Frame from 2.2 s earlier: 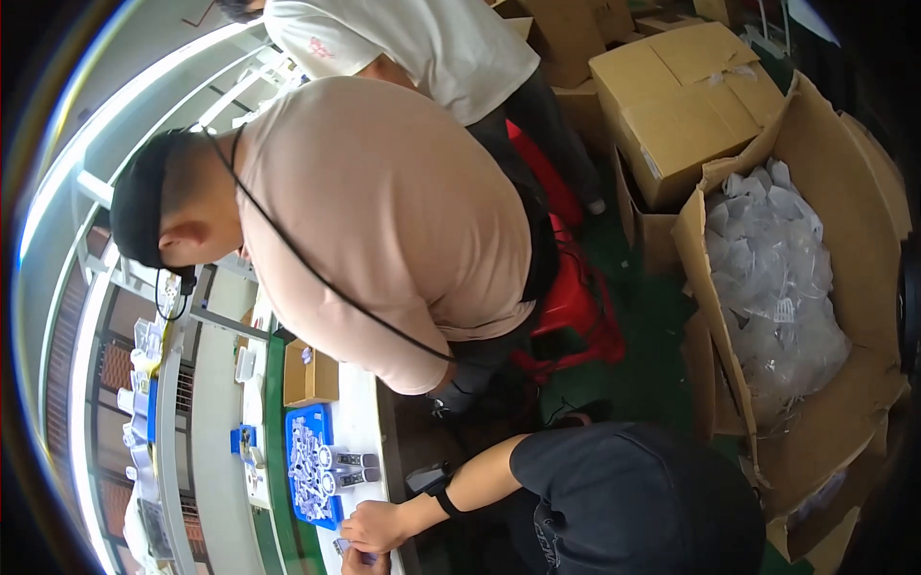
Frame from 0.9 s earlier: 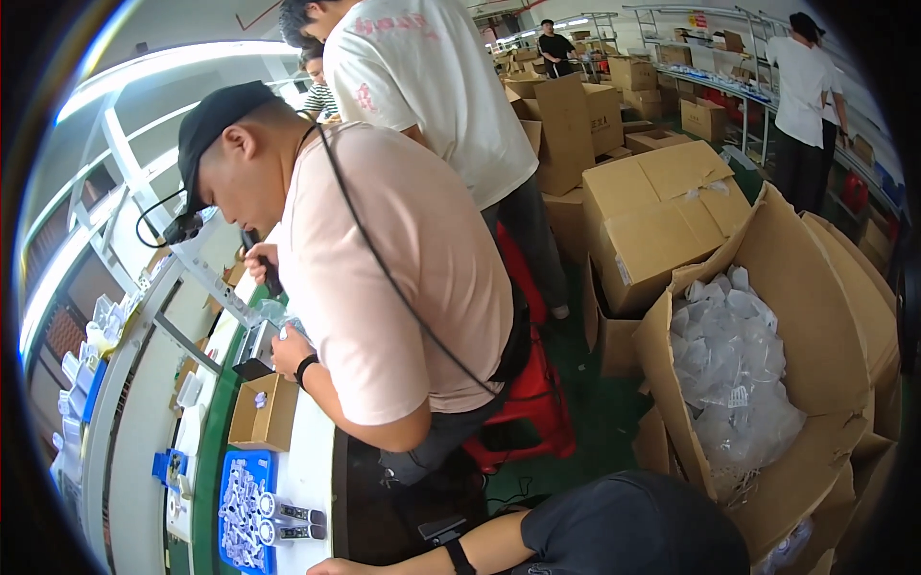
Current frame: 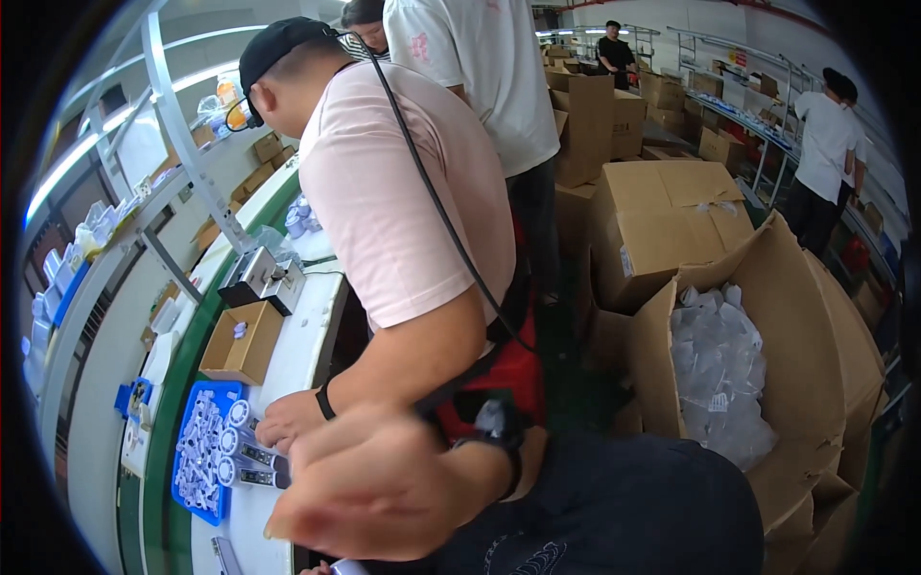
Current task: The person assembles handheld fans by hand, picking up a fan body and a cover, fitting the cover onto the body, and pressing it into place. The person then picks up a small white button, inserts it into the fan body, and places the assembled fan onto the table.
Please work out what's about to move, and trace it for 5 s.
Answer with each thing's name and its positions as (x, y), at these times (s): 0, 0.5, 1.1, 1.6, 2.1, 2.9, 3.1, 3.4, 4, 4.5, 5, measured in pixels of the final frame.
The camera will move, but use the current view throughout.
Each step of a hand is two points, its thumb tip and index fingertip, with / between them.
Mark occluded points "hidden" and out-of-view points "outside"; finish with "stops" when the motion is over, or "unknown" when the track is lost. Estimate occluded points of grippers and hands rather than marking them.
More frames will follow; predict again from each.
lavender handheld fan: (348, 568) hidden hidden hidden hidden hidden hidden hidden outside outside (264, 568)
left hand: outside/(302, 570) outside outside outside outside outside outside outside outside outside (269, 537)/(232, 533)
right hand: (290, 530)/(353, 528) outside/(325, 574) (791, 315)/(692, 303) (361, 523)/(388, 524) (749, 318)/(638, 344) outside/(441, 558) (410, 574)/outside outside outside outside (254, 521)/(247, 510)

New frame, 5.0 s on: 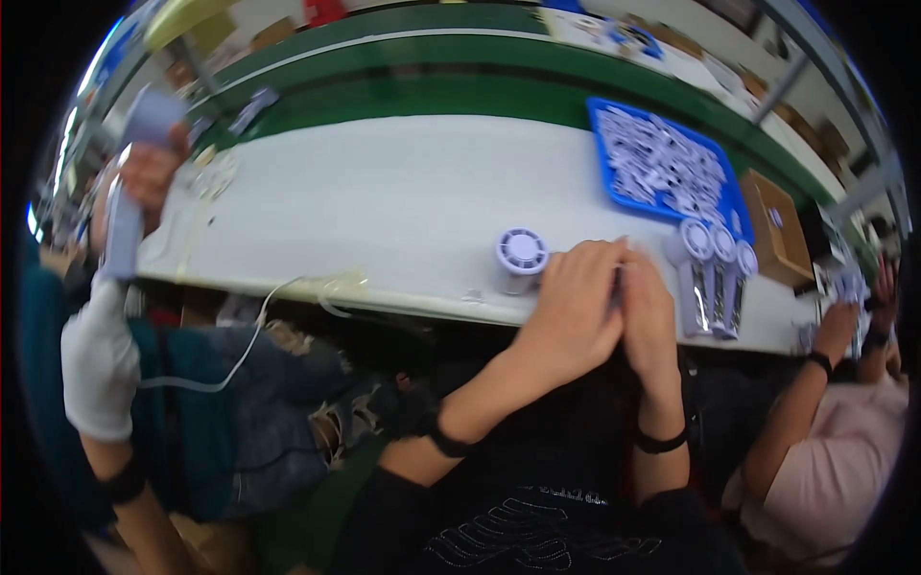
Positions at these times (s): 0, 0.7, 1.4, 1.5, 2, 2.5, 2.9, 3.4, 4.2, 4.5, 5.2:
lavender handheld fan: (554, 269) (569, 310) (574, 327) (575, 327) (552, 335) (553, 360) (545, 352) (540, 389) (572, 338) (576, 358) (562, 285)
left hand: (626, 307)/(624, 248) (557, 333)/(555, 294) (540, 343)/(554, 310) (538, 340)/(555, 309) (508, 326)/(519, 309) (535, 361)/(529, 348) (505, 412)/(505, 389) (545, 406)/(548, 376) (563, 423)/(560, 255) (556, 389)/(577, 313) (536, 309)/(557, 270)
right hand: (629, 269)/(628, 246) (582, 323)/(576, 285) (574, 353)/(571, 302) (574, 349)/(572, 300) (564, 343)/(583, 331) unknown

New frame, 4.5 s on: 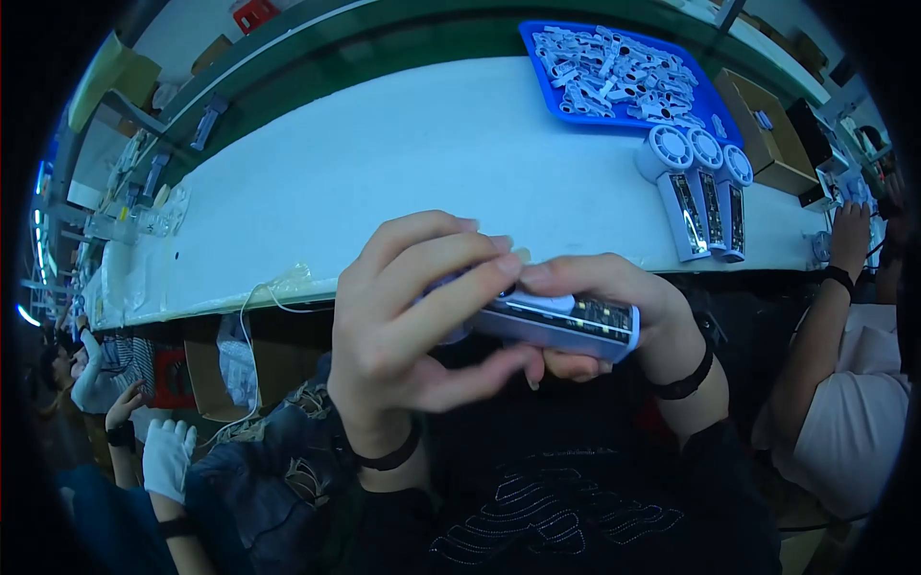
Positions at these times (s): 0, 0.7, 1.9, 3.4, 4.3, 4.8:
lavender handheld fan: (525, 316) (510, 228) (520, 242) (525, 189) (469, 344) (593, 349)
left hand: (511, 356)/(508, 261) (487, 263)/(495, 214) (507, 276)/(506, 228) (471, 228)/(392, 164) (530, 369)/(537, 315) (625, 452)/(581, 353)
right hand: (510, 256)/(518, 358) (537, 242)/(531, 204) (539, 268)/(525, 232) (555, 245)/(555, 214) (491, 420)/(472, 395) (571, 433)/(553, 398)

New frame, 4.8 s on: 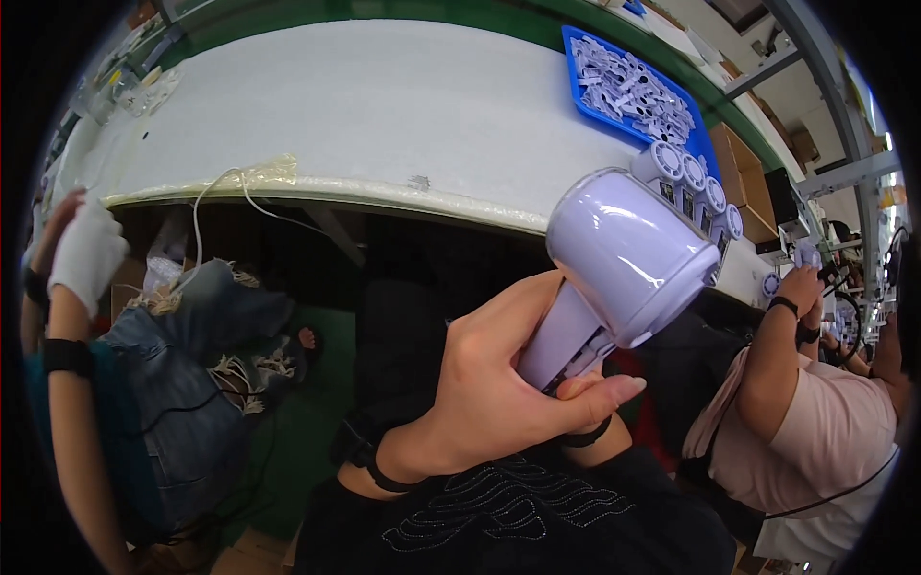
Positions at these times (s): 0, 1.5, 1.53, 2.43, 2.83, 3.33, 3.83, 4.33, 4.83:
lavender handheld fan: (602, 290) (323, 74) (331, 68) hidden hidden hidden hidden hidden hidden
lavender handheld fan: (662, 170) (662, 170) (662, 170) (607, 173) (542, 179) (552, 199) (550, 194) (544, 195) (542, 191)
lavender fan handle cover: hidden hidden hidden (661, 196) (556, 177) (556, 197) stops
left hand: (625, 397)/(588, 294) (306, 88)/(278, 70) (305, 92)/(276, 71) (554, 185)/(582, 131) (525, 196)/(542, 155) (522, 205)/(542, 186) (517, 208)/(540, 190) (512, 223)/(541, 202) (514, 222)/(543, 193)
right hand: (551, 386)/(534, 349) (625, 99)/(632, 99) (627, 100)/(633, 100) (633, 209)/(652, 209) (554, 203)/(560, 180) (559, 228)/(563, 201) (554, 226)/(564, 202) (556, 237)/(561, 211) (543, 254)/(563, 205)

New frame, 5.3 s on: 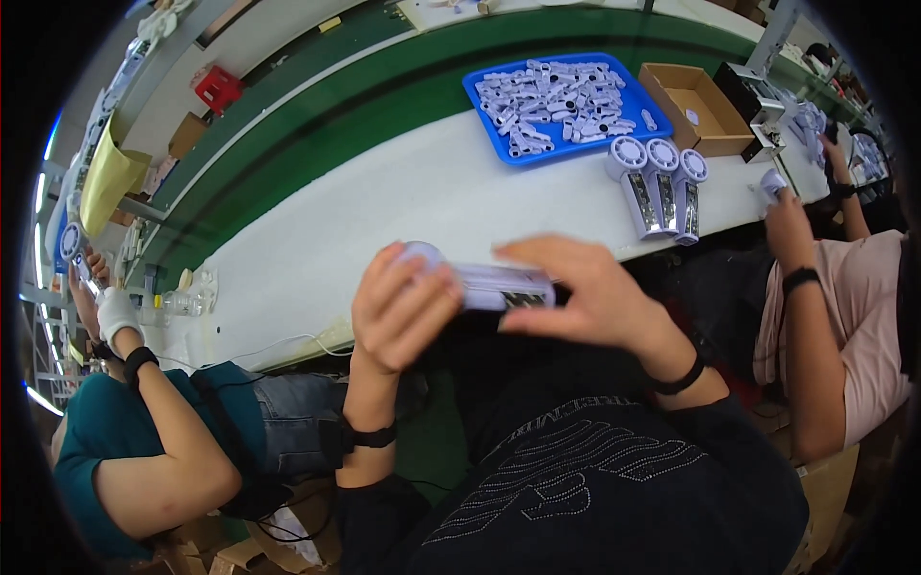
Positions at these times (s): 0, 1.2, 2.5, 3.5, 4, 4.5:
lavender handheld fan: (475, 283) (360, 226) stops
lavender handheld fan: (635, 185) (610, 189) (493, 260) (493, 265) (491, 262) (481, 266)
lavender fan handle cover: (475, 270) (362, 214) stops
lavender fan handle cover: hidden (623, 234) (495, 255) (496, 262) stops
left hand: (445, 281)/(442, 268) (591, 197)/(599, 150) (484, 269)/(481, 251) (484, 277)/(486, 260) (482, 278)/(486, 259) (481, 277)/(480, 253)
right hand: (514, 289)/(505, 235) (618, 249)/(620, 223) (517, 261)/(506, 249) (517, 273)/(507, 258) (517, 270)/(504, 255) (513, 266)/(501, 254)

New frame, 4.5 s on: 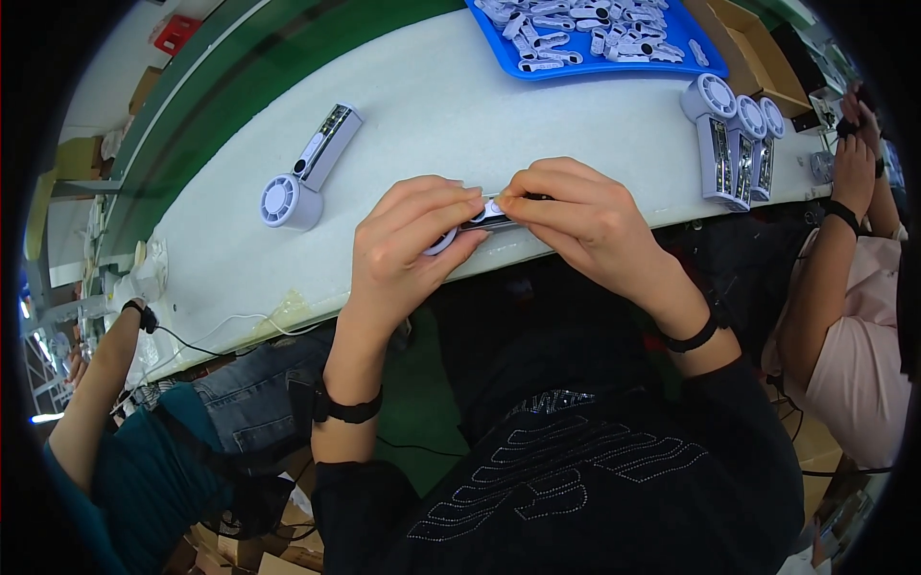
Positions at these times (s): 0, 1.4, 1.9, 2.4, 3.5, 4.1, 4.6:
lavender handheld fan: (478, 221) (486, 212) (496, 196) (486, 172) (488, 201) (331, 151) (331, 151)
lavender fan handle cover: (489, 210) (493, 207) (498, 185) (489, 163) (498, 205) (424, 155) (361, 119)
left hand: (477, 230)/(477, 200) (472, 232)/(475, 183) (474, 216)/(480, 182) (478, 194)/(474, 156) (492, 230)/(483, 188) (392, 98)/(371, 72) (471, 72)/(460, 55)
right hand: (524, 220)/(508, 203) (511, 223)/(499, 182) (511, 213)/(502, 166) (493, 128)/(492, 120) (519, 120)/(506, 148) (532, 48)/(539, 38) (546, 38)/(544, 32)

